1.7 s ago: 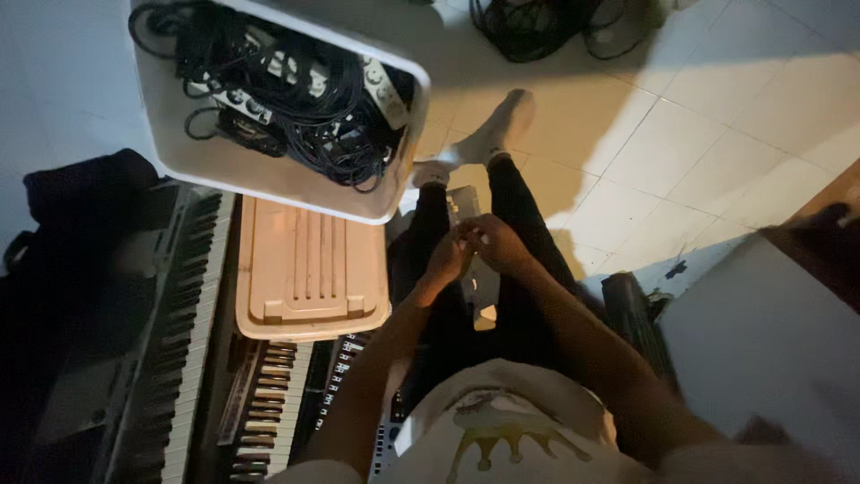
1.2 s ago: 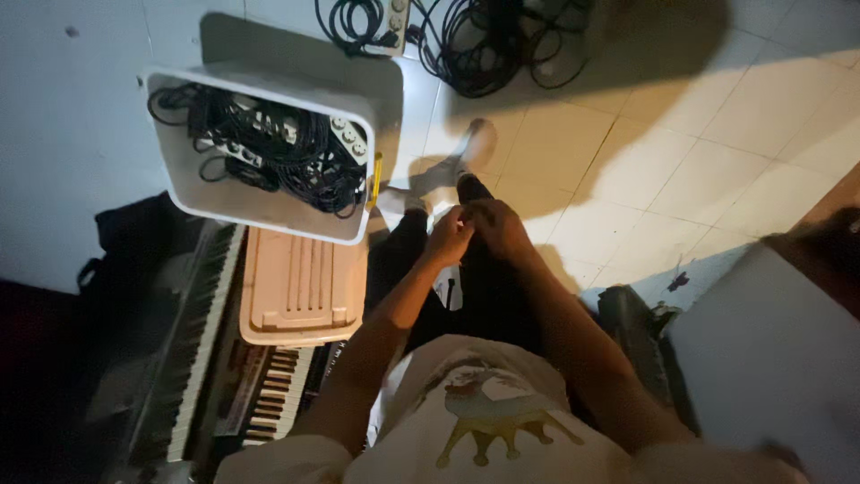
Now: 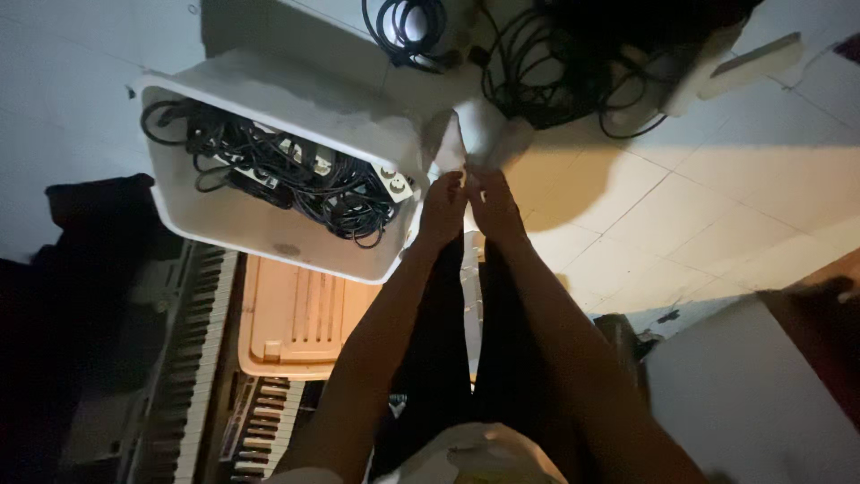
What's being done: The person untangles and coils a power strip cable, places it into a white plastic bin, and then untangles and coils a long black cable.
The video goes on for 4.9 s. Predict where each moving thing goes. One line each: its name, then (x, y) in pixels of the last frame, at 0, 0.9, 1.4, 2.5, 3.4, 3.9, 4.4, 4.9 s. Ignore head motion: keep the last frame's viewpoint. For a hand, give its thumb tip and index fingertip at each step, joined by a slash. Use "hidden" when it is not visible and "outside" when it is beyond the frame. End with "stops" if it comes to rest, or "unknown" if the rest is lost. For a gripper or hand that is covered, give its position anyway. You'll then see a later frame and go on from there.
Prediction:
small coiled black cable: (407, 30) (407, 30) (424, 42) (502, 126) (442, 224) (387, 245) (355, 210) (364, 186)
left hand: (463, 188)/(460, 173) (450, 55)/(434, 43) (466, 54)/(449, 45) (513, 187)/(505, 176) (417, 248)/(423, 224) (384, 274)/(390, 242) (392, 236)/(384, 216) (388, 230)/(381, 214)
right hand: (468, 183)/(469, 173) (477, 62)/(487, 63) (466, 59)/(475, 41) (508, 147)/(507, 142) (479, 219)/(472, 200) (401, 230)/(393, 208) (362, 210)/(351, 185) (392, 221)/(379, 203)

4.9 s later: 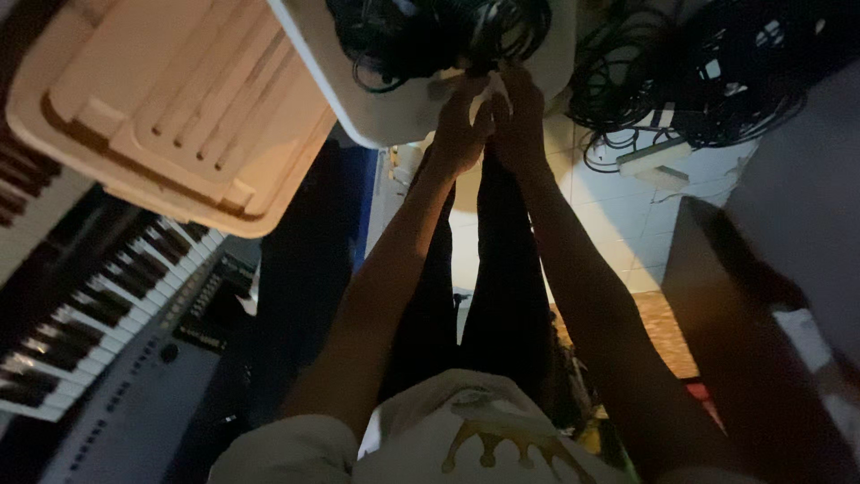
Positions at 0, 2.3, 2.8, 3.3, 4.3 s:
power strip with long black cable: hidden hidden hidden (569, 191) (396, 328)
left hand: (487, 102)/(485, 77) (553, 88)/(551, 71) (545, 106)/(544, 92) (554, 115)/(570, 122) outside

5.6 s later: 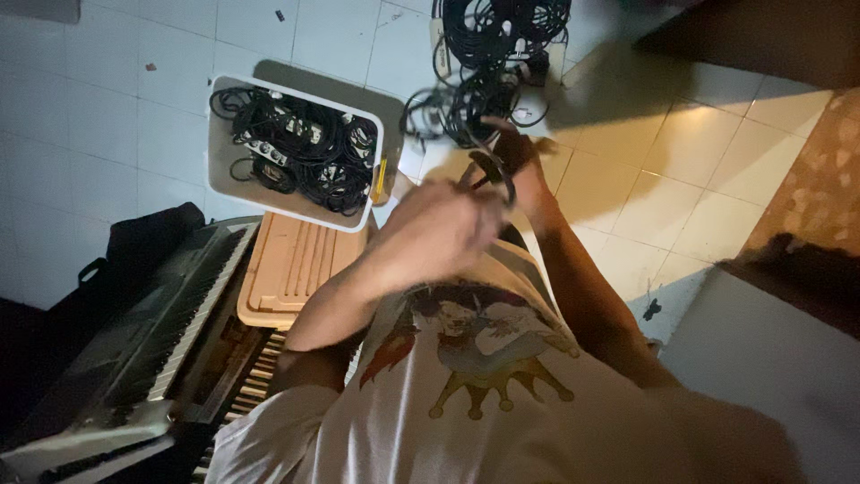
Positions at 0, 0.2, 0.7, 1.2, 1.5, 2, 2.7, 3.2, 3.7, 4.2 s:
power strip with long black cable: (464, 121) (445, 158) (455, 144) (472, 134) (469, 106) (409, 98) (496, 133) (482, 157) (477, 147) (512, 118)
left hand: (490, 209)/(493, 220) (477, 251)/(488, 230) (476, 178)/(469, 146) (471, 152)/(459, 137) (457, 121)/(456, 96) (350, 29)/(358, 67) (508, 148)/(521, 124) (501, 93)/(539, 70) (476, 153)/(466, 57) (433, 164)/(437, 134)
right hand: (480, 152)/(484, 132) (456, 147)/(453, 145) (517, 107)/(508, 142) (759, 29)/(740, 49) (816, 29)/(801, 40) (723, 25)/(741, 14) (576, 89)/(552, 65) (476, 85)/(464, 72) (467, 121)/(457, 115) (747, 5)/(726, 1)

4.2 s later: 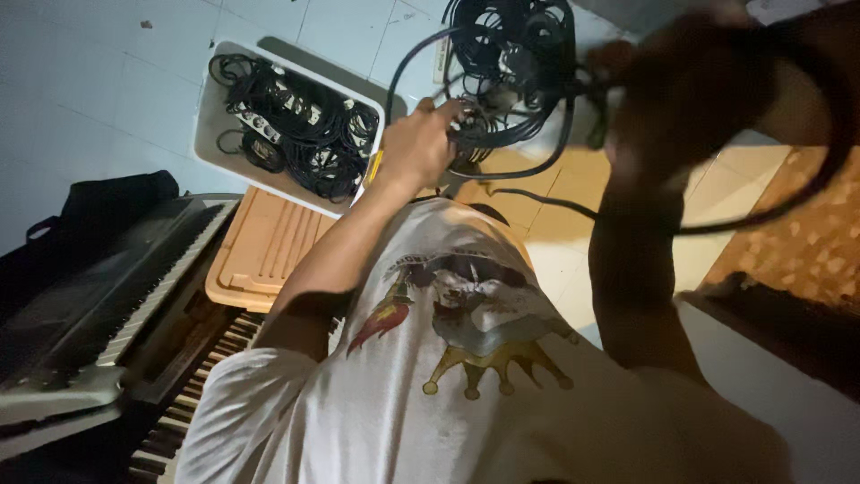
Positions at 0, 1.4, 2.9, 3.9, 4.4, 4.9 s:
power strip with long black cable: (537, 101) (434, 121) (399, 69) (453, 126) (468, 106) (524, 139)
left hand: (449, 144)/(457, 115) (390, 36)/(404, 46) (372, 37)/(354, 9) (428, 79)/(433, 76) (229, 18)/(235, 37) (93, 16)/(106, 27)
right hand: (772, 9)/(752, 7) (768, 135)/(843, 125) (453, 104)/(445, 114) (544, 193)/(554, 205) (711, 197)/(705, 210) (793, 195)/(777, 204)

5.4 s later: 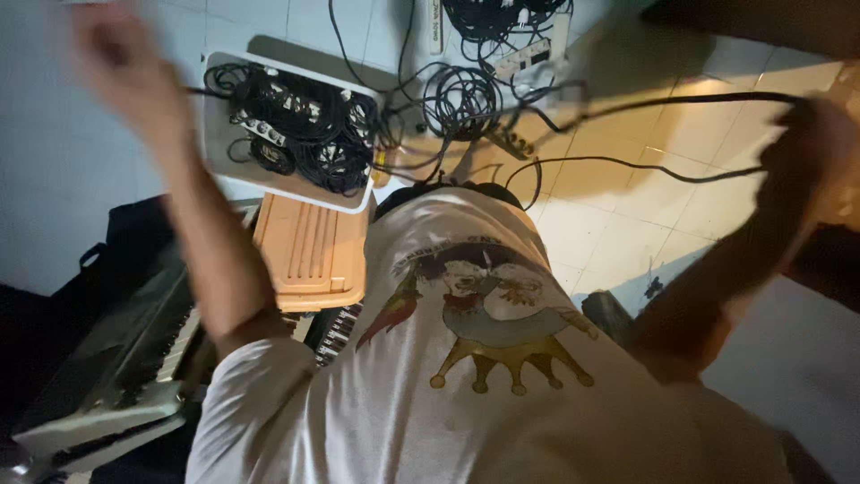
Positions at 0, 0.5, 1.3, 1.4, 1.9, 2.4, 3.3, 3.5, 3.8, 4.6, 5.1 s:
power strip with long black cable: (504, 124) (486, 110) (485, 143) (484, 144) (477, 141) (492, 129) (534, 123) (555, 108) (559, 128) (587, 153) (534, 120)
left hand: (153, 34)/(149, 31) (462, 100)/(447, 105) (482, 148)/(474, 146) (481, 148)/(472, 146) (472, 149)/(466, 144) (482, 143)/(483, 114) (508, 120)/(502, 111) (522, 114)/(514, 107) (548, 102)/(527, 121) (562, 113)/(570, 135) (489, 161)/(465, 169)
right hand: (777, 128)/(761, 139) (523, 128)/(519, 146) (487, 154)/(484, 162) (487, 154)/(483, 162) (481, 154)/(482, 155) (501, 135)/(493, 141) (568, 127)/(552, 139) (593, 114)/(609, 98) (566, 128)/(568, 115) (522, 182)/(559, 133) (536, 119)/(533, 130)

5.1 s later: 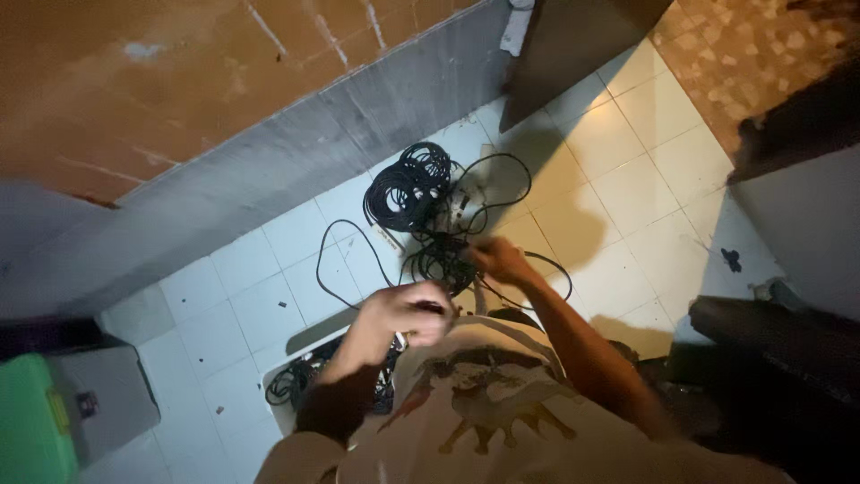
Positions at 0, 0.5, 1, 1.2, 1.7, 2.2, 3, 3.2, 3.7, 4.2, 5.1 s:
power strip with long black cable: (454, 262) (471, 245) (456, 265) (455, 265) (440, 266) (428, 265) (437, 268) (431, 281) (429, 256) (436, 244) (430, 248)
left hand: (430, 315)/(426, 330) (446, 274)/(429, 272) (433, 281)/(425, 273) (435, 282)/(426, 270) (457, 301)/(466, 308) (430, 284)/(419, 276) (405, 282)/(418, 279) (437, 332)/(444, 331) (448, 288)/(435, 286) (430, 242)/(419, 253) (422, 243)/(410, 222)
right hand: (466, 255)/(474, 261) (471, 251)/(475, 252) (464, 288)/(460, 286) (449, 287)/(449, 292) (453, 273)/(459, 271) (434, 275)/(439, 274) (433, 286)/(433, 274) (435, 289)/(434, 270) (444, 252)/(449, 242) (454, 240)/(452, 232) (427, 278)/(414, 237)

